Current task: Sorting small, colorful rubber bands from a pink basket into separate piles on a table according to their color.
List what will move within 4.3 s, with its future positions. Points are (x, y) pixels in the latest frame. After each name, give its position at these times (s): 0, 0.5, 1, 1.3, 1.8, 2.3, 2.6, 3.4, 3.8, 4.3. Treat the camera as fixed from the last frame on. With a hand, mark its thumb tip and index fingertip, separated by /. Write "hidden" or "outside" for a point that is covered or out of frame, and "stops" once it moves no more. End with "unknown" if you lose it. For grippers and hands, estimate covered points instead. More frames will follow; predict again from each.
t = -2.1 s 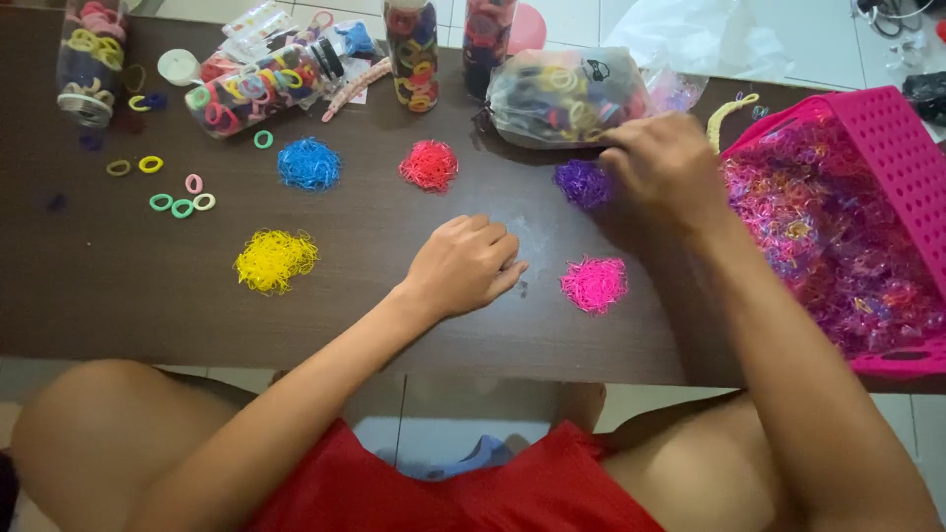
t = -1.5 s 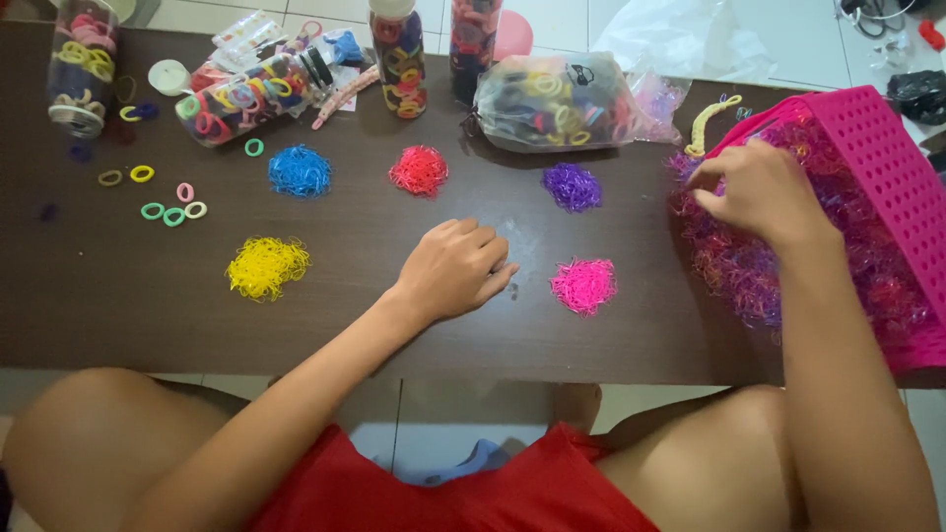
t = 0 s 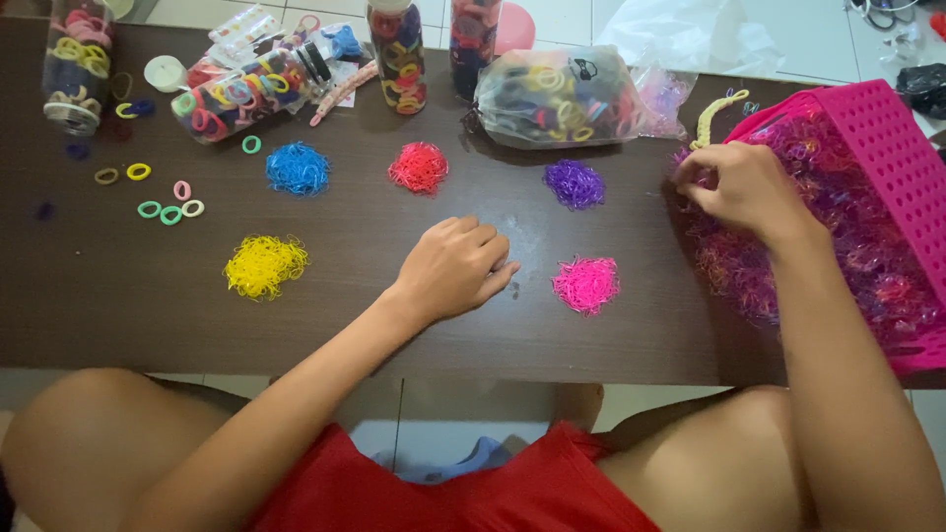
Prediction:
small yellow rubber band: hidden hidden hidden hidden hidden hidden hidden (708, 165) (705, 160) (608, 211)
left hand: (512, 260)/(492, 259) (511, 259)/(492, 259) (510, 258)/(491, 258) (511, 257)/(492, 258) (509, 258)/(492, 255) (510, 255)/(492, 254) (510, 255)/(492, 252) (511, 256)/(494, 253) (511, 255)/(494, 255) (523, 262)/(525, 217)
right hand: (693, 194)/(679, 177) (689, 199)/(674, 178) (646, 227)/(632, 212) (682, 219)/(667, 207) (636, 232)/(622, 226) (730, 190)/(718, 177) (742, 196)/(734, 180) (726, 173)/(726, 160) (721, 160)/(721, 152) (623, 213)/(621, 204)

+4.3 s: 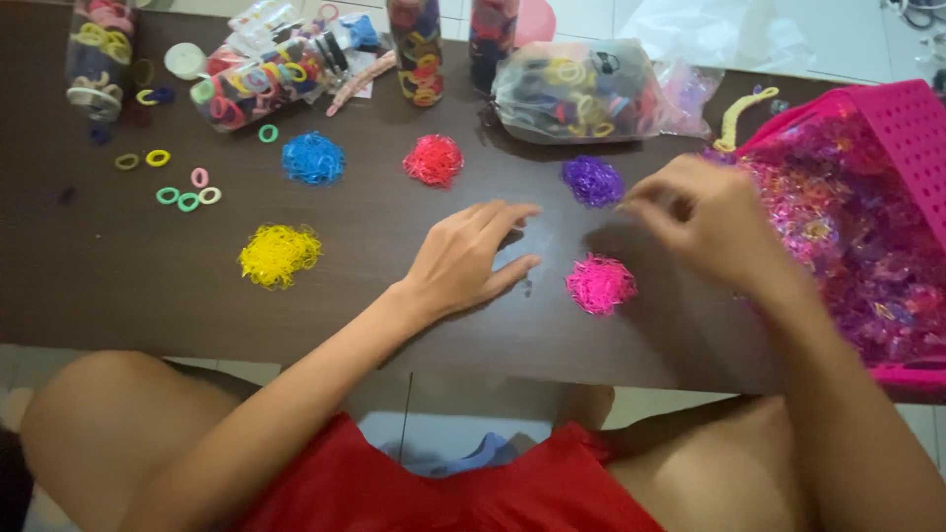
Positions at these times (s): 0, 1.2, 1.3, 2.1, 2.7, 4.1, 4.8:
left hand: (531, 257)/(534, 211) (303, 219)/(290, 218) (310, 221)/(293, 222) (409, 244)/(370, 231) (494, 277)/(502, 243) (411, 215)/(394, 204) (454, 313)/(444, 290)
right hand: (637, 209)/(635, 200) (609, 214)/(613, 196) (635, 200)/(637, 183) (704, 180)/(704, 167) (581, 257)/(571, 242) (690, 168)/(684, 159) (698, 208)/(706, 189)

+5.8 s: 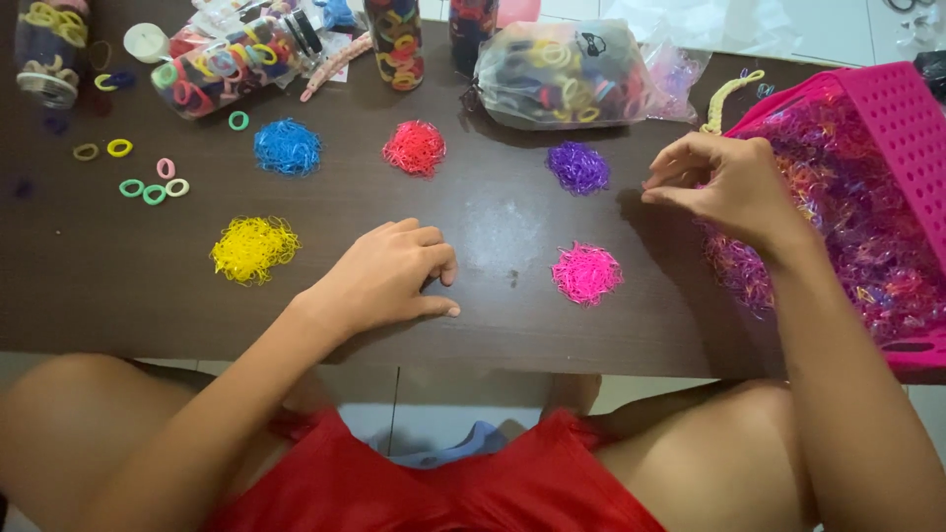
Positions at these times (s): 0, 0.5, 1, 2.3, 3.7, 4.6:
small red rubber band: hidden hidden hidden (595, 224) (527, 262) (521, 249)
left hand: (450, 307)/(439, 281) (450, 304)/(439, 277) (452, 305)/(439, 278) (488, 282)/(486, 253) (520, 261)/(520, 268) (504, 250)/(511, 249)
right hand: (651, 197)/(655, 168) (746, 155)/(749, 137) (730, 189)/(717, 173) (599, 223)/(598, 214) (541, 274)/(537, 263) (541, 261)/(538, 248)

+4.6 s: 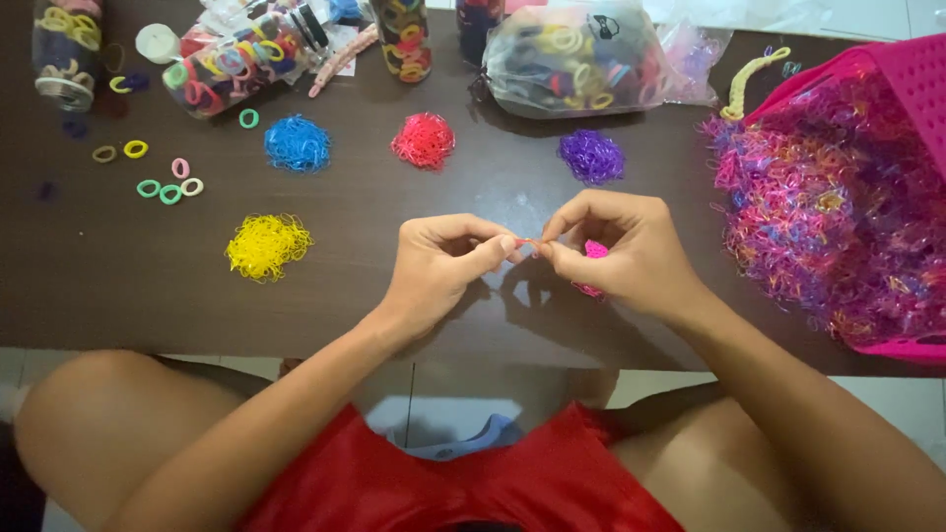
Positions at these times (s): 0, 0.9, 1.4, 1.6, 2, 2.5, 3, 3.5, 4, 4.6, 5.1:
pile of purple rubber bands: (591, 155) (591, 155) (591, 155) (591, 155) (591, 155) (591, 155) (591, 155) (587, 160) (576, 170) stops
small yellow rubber band: hidden (641, 178) (702, 162) hidden hidden hidden hidden hidden hidden hidden hidden
left hand: (511, 243)/(518, 243) (416, 155)/(411, 148) (464, 190)/(447, 201) (466, 187)/(447, 198) (467, 188)/(449, 198) (466, 191)/(448, 200) (468, 193)/(451, 200) stops
right hand: (549, 254)/(546, 242) (662, 190)/(658, 178) (722, 169)/(719, 154) (736, 165)/(733, 156) (756, 160)/(744, 154) (684, 182)/(703, 174) (612, 149)/(614, 144) (577, 186)/(586, 127) (560, 180)/(558, 142) (565, 179)/(581, 138) (559, 182)/(567, 142)

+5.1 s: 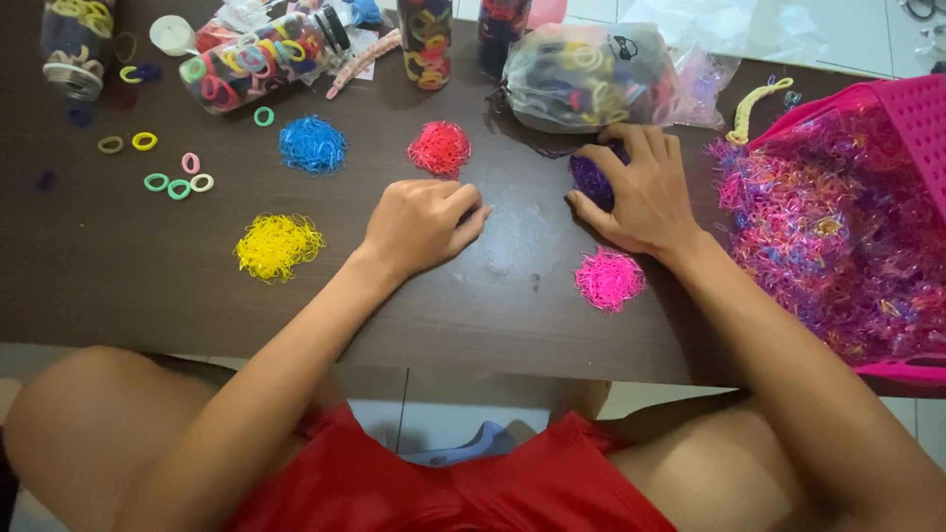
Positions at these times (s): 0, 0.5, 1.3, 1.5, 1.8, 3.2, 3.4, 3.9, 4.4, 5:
right hand: (570, 190)/(579, 151) (571, 190)/(586, 146) (572, 190)/(588, 152) (572, 188)/(591, 150) (572, 186)/(591, 147) (573, 182)/(571, 157) (572, 184)/(571, 171) (617, 155)/(617, 135) (736, 167)/(737, 162) (696, 190)/(700, 184)

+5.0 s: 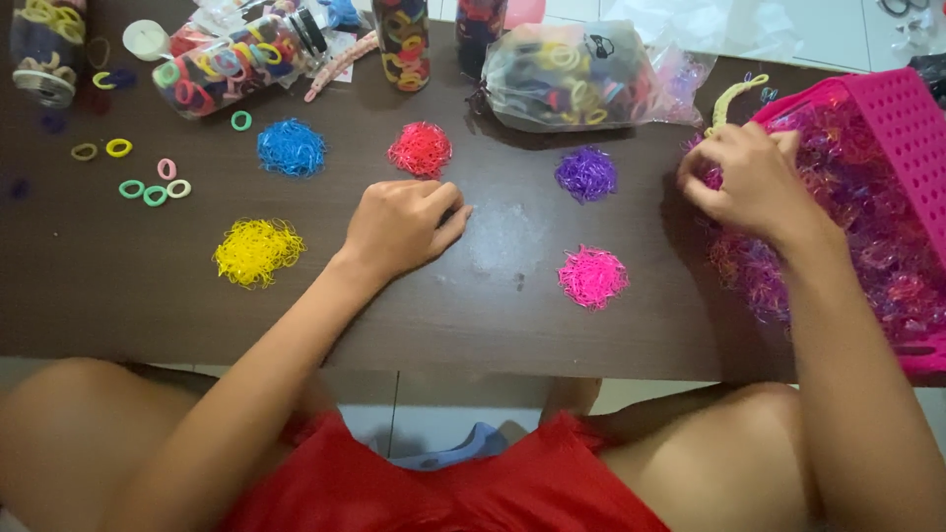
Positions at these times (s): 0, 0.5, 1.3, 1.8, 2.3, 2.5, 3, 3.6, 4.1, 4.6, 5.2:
right hand: (682, 186)/(686, 180) (678, 215)/(682, 199) (673, 197)/(681, 184) (627, 247)/(618, 235) (616, 257)/(612, 245) (617, 254)/(621, 245) (654, 207)/(646, 198) (665, 230)/(655, 218) (611, 251)/(593, 254) (772, 170)/(765, 154) (742, 177)/(744, 156)

